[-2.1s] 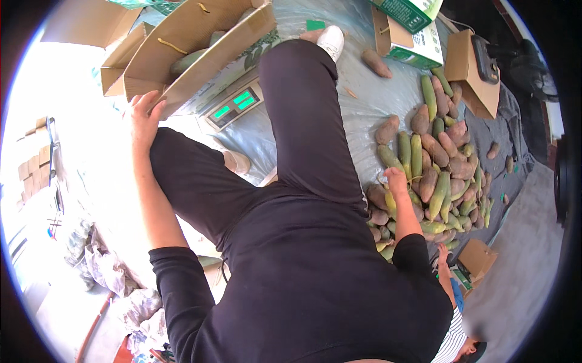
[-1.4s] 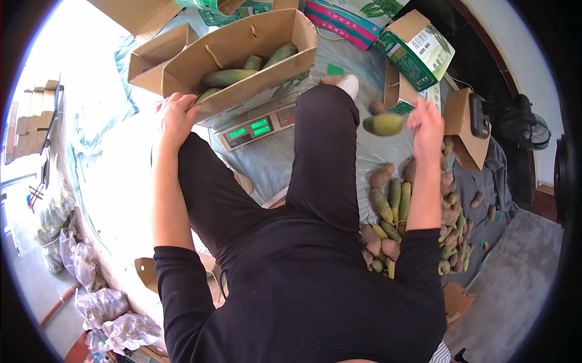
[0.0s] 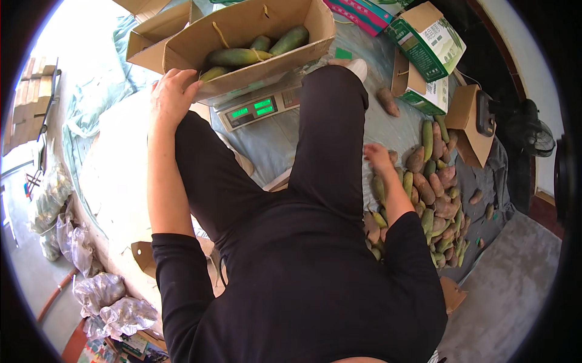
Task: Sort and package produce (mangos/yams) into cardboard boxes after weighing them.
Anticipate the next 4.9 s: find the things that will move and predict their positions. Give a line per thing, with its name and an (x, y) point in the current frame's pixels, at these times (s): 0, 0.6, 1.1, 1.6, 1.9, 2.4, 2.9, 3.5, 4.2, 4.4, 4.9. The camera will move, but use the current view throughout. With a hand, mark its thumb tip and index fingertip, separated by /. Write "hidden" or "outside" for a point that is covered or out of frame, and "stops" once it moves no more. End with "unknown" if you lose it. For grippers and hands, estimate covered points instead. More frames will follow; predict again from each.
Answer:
large green mango: (378, 189) (378, 189) (378, 189) (376, 186) (374, 185) (360, 196) (357, 190) (393, 89) (273, 43) stops
left hand: (198, 82)/(192, 72) (197, 82)/(191, 73) (186, 81)/(181, 72) (184, 81)/(179, 74) (190, 79)/(184, 73) (196, 79)/(188, 73) (199, 79)/(191, 72) stops
right hand: (365, 149)/(363, 147) (346, 178)/(345, 177) (342, 191)/(341, 191) (376, 186)/(381, 181) (373, 193)/(379, 180) (366, 195)/(365, 190) (362, 199)/(365, 186) (392, 98)/(408, 77) (314, 26)/(313, 1) (363, 77)/(365, 65) (348, 171)/(347, 167)

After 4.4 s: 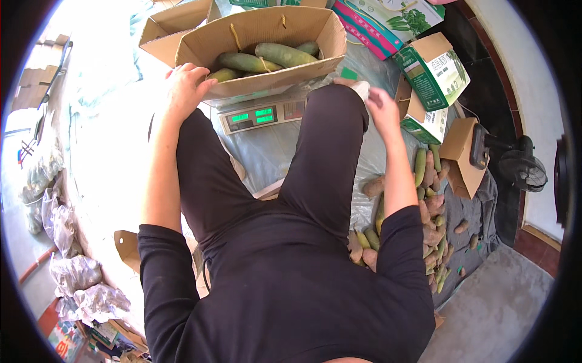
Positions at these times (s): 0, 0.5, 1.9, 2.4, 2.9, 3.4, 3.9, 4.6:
reddish-brown yam: (373, 186) (373, 186) (372, 183) (368, 185) (366, 174) (375, 63) (243, 54) (236, 75)
left hand: (212, 81)/(206, 73) (211, 80)/(204, 72) (187, 75)/(186, 68) (190, 80)/(188, 72) (207, 89)/(202, 89) (213, 91)/(211, 87) (205, 92)/(204, 86) (195, 83)/(193, 74)
right hand: (366, 100)/(370, 89) (338, 190)/(338, 186) (363, 193)/(374, 194) (360, 185)/(373, 190) (360, 178)/(365, 179) (375, 90)/(383, 62) (254, 66)/(257, 39) (348, 29)/(350, 23)

